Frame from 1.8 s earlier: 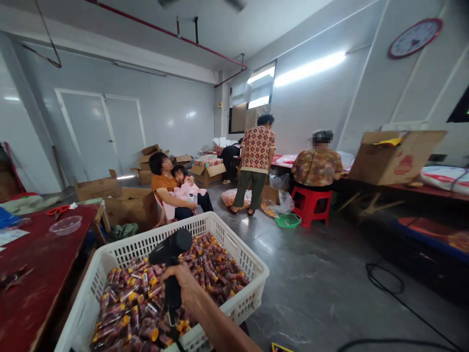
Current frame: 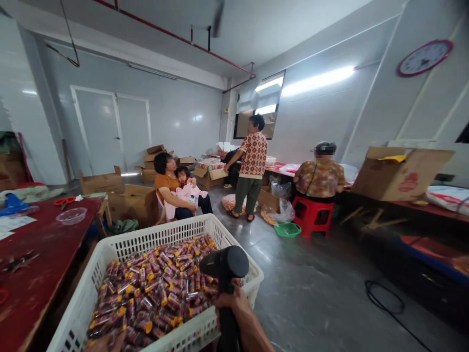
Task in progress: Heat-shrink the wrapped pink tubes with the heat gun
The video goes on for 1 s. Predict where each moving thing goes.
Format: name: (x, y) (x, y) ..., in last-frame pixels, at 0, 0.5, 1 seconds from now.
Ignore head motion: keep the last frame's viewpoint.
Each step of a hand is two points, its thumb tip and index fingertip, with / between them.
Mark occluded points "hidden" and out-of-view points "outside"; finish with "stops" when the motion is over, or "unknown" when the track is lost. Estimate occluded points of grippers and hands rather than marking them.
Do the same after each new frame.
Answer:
black heat gun: (226, 270) (218, 273) (202, 288)
right hand: (216, 302)/(218, 298) (214, 306)/(213, 302) (203, 326)/(201, 317)

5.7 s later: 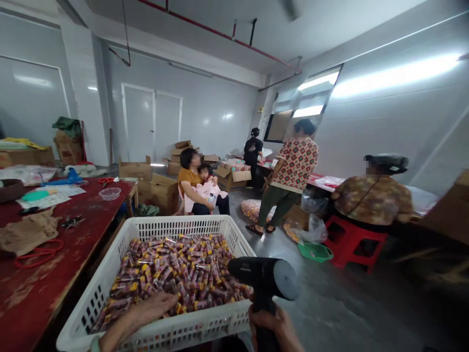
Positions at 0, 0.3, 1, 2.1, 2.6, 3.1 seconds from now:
black heat gun: (263, 281) (244, 293) (255, 279) (223, 270) (210, 260) (216, 260)
left hand: (178, 300)/(175, 314) (182, 305)/(174, 326) (178, 304)/(174, 319) (179, 300)/(175, 310) (180, 303)/(174, 317) (181, 302)/(177, 316)
right hand: (252, 315)/(248, 311) (240, 333)/(236, 322) (239, 307)/(240, 307) (214, 284)/(215, 286) (201, 289)/(201, 280) (206, 284)/(206, 278)

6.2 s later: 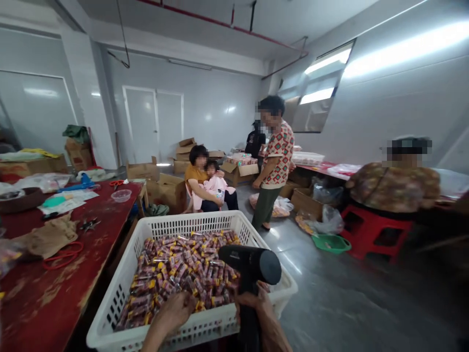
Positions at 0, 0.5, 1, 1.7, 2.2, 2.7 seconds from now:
black heat gun: (250, 267) (251, 273) (228, 260) (201, 246) (202, 255) hidden
right hand: (237, 286)/(231, 289) (238, 301)/(239, 302) unknown

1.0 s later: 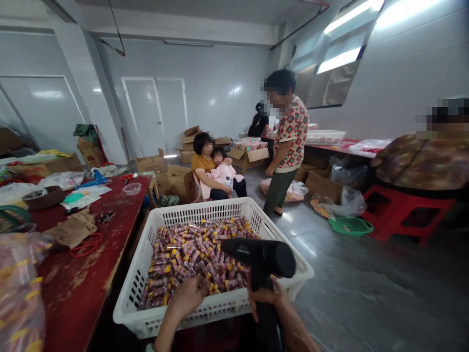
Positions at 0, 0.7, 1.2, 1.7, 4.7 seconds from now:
black heat gun: (239, 247) (211, 233) (213, 242) hidden (191, 231)

